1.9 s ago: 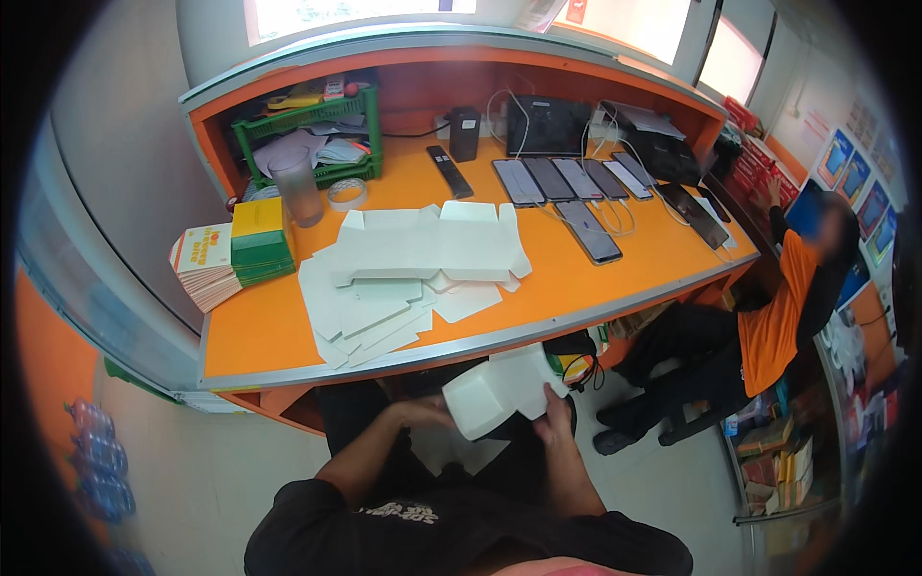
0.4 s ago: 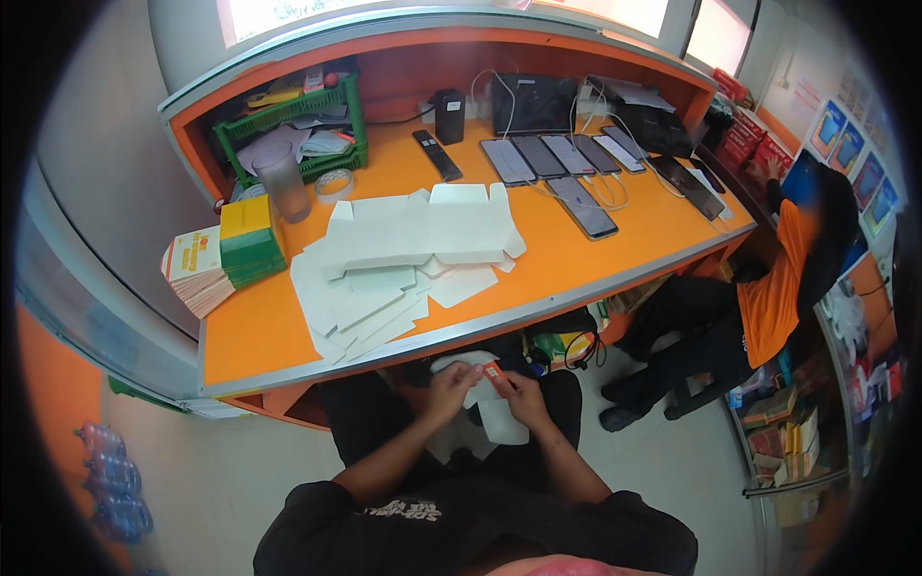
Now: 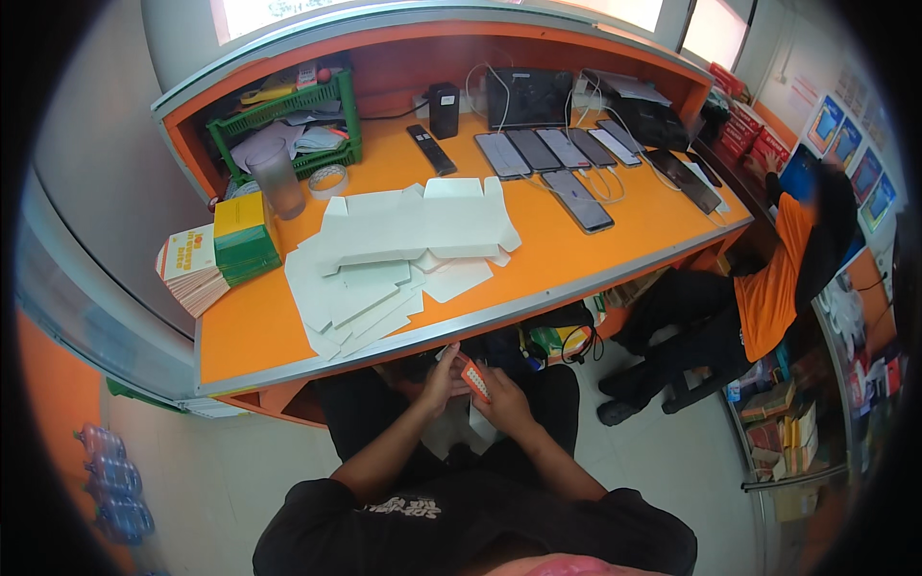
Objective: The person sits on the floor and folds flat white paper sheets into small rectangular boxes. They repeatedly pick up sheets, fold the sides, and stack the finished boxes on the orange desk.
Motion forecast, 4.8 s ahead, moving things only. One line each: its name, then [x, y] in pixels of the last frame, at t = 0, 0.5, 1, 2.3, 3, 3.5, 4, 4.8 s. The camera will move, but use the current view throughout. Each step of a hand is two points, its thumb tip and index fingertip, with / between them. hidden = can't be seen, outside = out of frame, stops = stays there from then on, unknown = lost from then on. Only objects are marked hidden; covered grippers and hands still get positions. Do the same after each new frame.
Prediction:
green, yellow and white paper box: [475, 395] [475, 395] [474, 394] [470, 380] [498, 419] [469, 404] [487, 394] [468, 404]
left hand: [458, 347]/[466, 360] [475, 363]/[476, 360] [483, 375]/[485, 365] [476, 365]/[481, 358] [497, 405]/[497, 391] [455, 368]/[450, 375] [462, 379]/[461, 377] [448, 385]/[452, 387]
right hand: [474, 394]/[480, 365] [497, 370]/[498, 369] [493, 371]/[493, 366] [490, 373]/[488, 364] [479, 372]/[474, 365] [477, 385]/[477, 379] [475, 384]/[478, 379] [460, 393]/[463, 386]

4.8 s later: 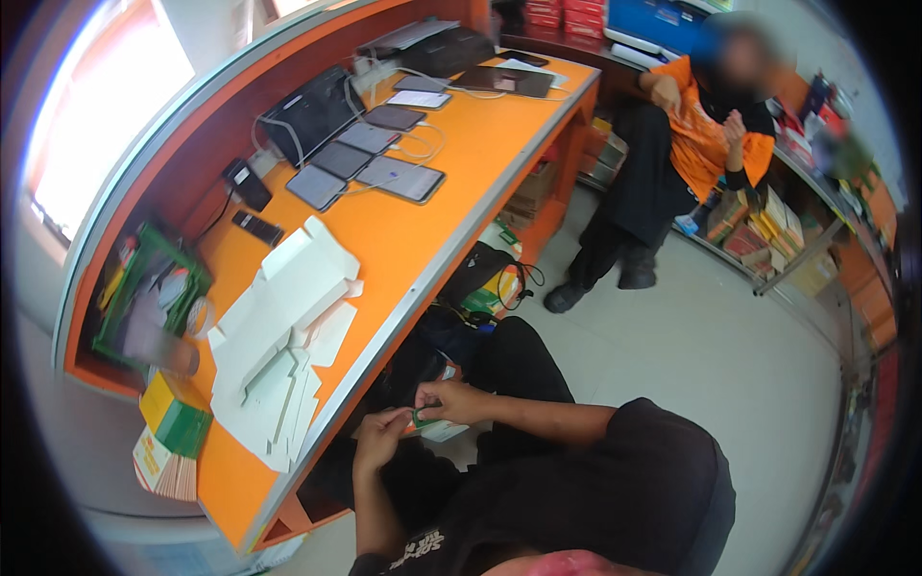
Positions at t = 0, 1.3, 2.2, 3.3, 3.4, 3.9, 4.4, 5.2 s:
green, yellow and white paper box: [435, 419] [457, 456] [470, 444] [475, 440] [474, 437] [440, 413] [449, 415] [451, 422]
left hand: [407, 416]/[412, 413] [438, 454]/[447, 452] [469, 466]/[482, 469] [470, 467]/[482, 471] [462, 465]/[470, 467] [413, 404]/[397, 392] [423, 379]/[422, 378] [419, 383]/[422, 403]
right hand: [420, 416]/[420, 407] [457, 454]/[452, 448] [477, 466]/[471, 463] [475, 469]/[469, 467] [472, 464]/[467, 461] [431, 394]/[425, 395] [459, 342]/[458, 342] [443, 350]/[461, 366]

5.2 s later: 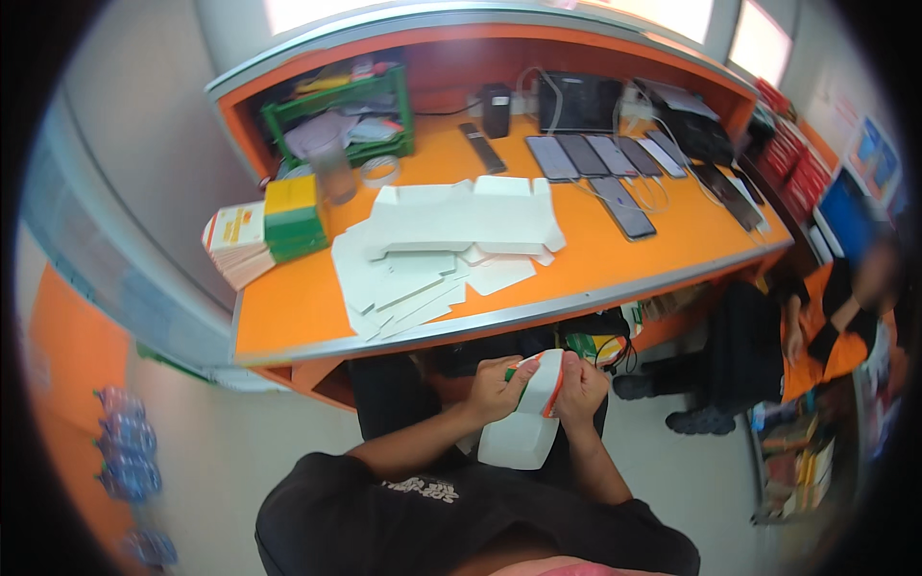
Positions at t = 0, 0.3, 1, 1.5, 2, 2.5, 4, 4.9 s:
green, yellow and white paper box: [527, 410] [518, 392] [270, 180] [263, 207] [218, 247] [268, 215] [262, 224] [274, 246]
left hand: [538, 363]/[521, 379] [476, 349]/[481, 371] [191, 172]/[211, 160] [216, 203]/[208, 202] [206, 247]/[202, 240] [238, 219]/[228, 220] [242, 218]/[242, 208] [251, 238]/[255, 226]
right hand: [570, 354]/[567, 377] [578, 372]/[538, 361] [303, 222]/[299, 149] [271, 232]/[264, 180] [258, 256]/[252, 214] [283, 233]/[276, 180] [253, 243]/[268, 192] [255, 231]/[267, 199]

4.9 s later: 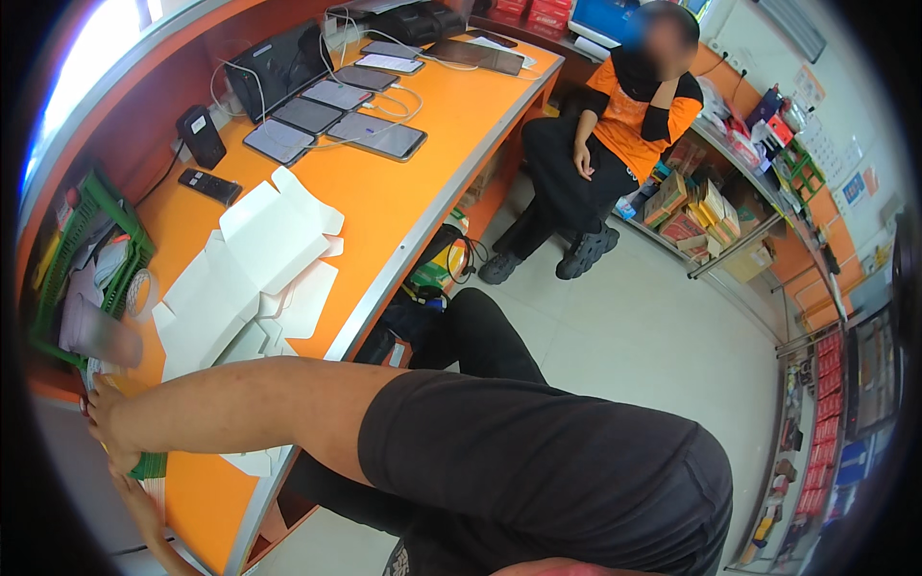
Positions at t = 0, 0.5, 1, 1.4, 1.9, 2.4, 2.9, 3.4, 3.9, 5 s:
left hand: [124, 472]/[116, 457] [157, 501]/[123, 439] [159, 495]/[127, 451] [160, 493]/[134, 455] [158, 490]/[138, 457] [160, 490]/[140, 456] [157, 489]/[132, 461] [155, 490]/[125, 455] [117, 481]/[122, 466] [118, 478]/[121, 466]

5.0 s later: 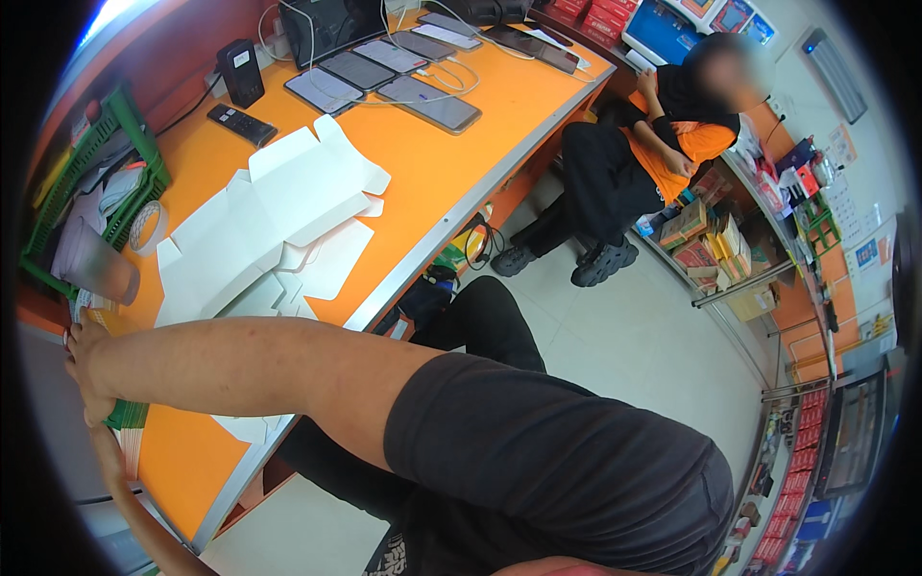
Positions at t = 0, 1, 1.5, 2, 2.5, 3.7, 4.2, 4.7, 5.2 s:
green, yellow and white paper box: [121, 413] [119, 386] [116, 378] [107, 352] [98, 351] [98, 386] stops
printed paper box blank, white inside: [269, 216] [269, 216] [269, 216] [247, 220] [213, 146] [418, 373] [419, 358] [401, 358] [402, 353]
left hand: [92, 413]/[97, 400] [96, 415]/[99, 400] [95, 387]/[95, 376] [94, 377]/[92, 367] [83, 382]/[82, 375] [354, 378]/[357, 388] [359, 358]/[359, 362] [356, 373]/[357, 364] [360, 371]/[364, 362]
right hand: [95, 422]/[71, 358] [94, 438]/[75, 388] [88, 403]/[71, 342] [201, 288]/[189, 255] [234, 140]/[218, 122] [398, 381]/[393, 371] [399, 352]/[399, 346] [379, 366]/[379, 361] [385, 368]/[382, 362]

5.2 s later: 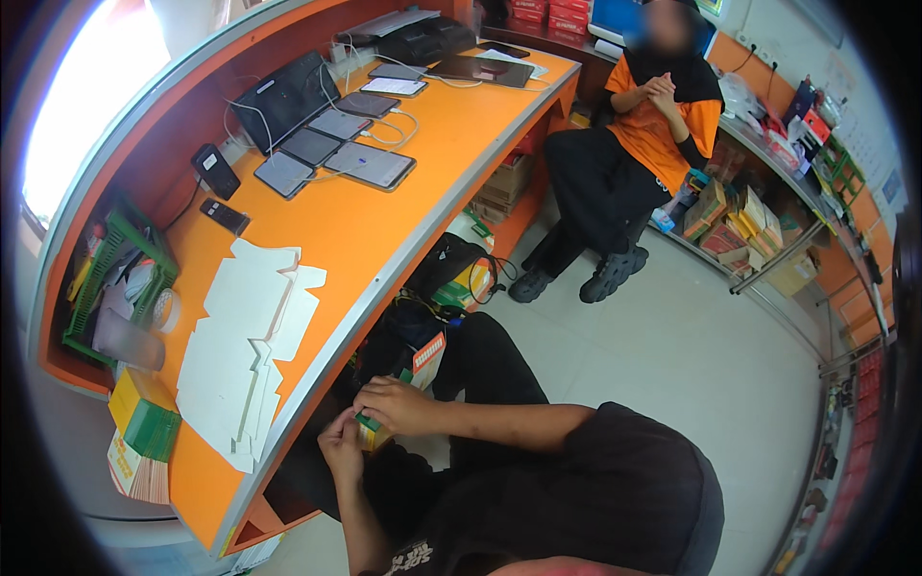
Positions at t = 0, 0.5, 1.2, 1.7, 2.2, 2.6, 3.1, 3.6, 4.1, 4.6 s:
printed paper box blank, white inside: [396, 396] [394, 418] [394, 434] [403, 449] [396, 448] [390, 424] [386, 422] [353, 411] stops
left hand: [351, 416]/[357, 407] [361, 419]/[363, 412] [375, 423]/[374, 419] [375, 436]/[381, 436] [371, 449]/[369, 446] [341, 454]/[341, 445] [336, 432]/[336, 417] [334, 412]/[331, 403] [355, 411]/[353, 406] [355, 410]/[351, 404]
right hand: [367, 412]/[364, 406] [371, 413]/[368, 402] [376, 418]/[380, 412] [387, 441]/[385, 435] [378, 447]/[381, 451] [353, 390]/[363, 404] [357, 394]/[361, 363] [358, 402]/[357, 396] stops

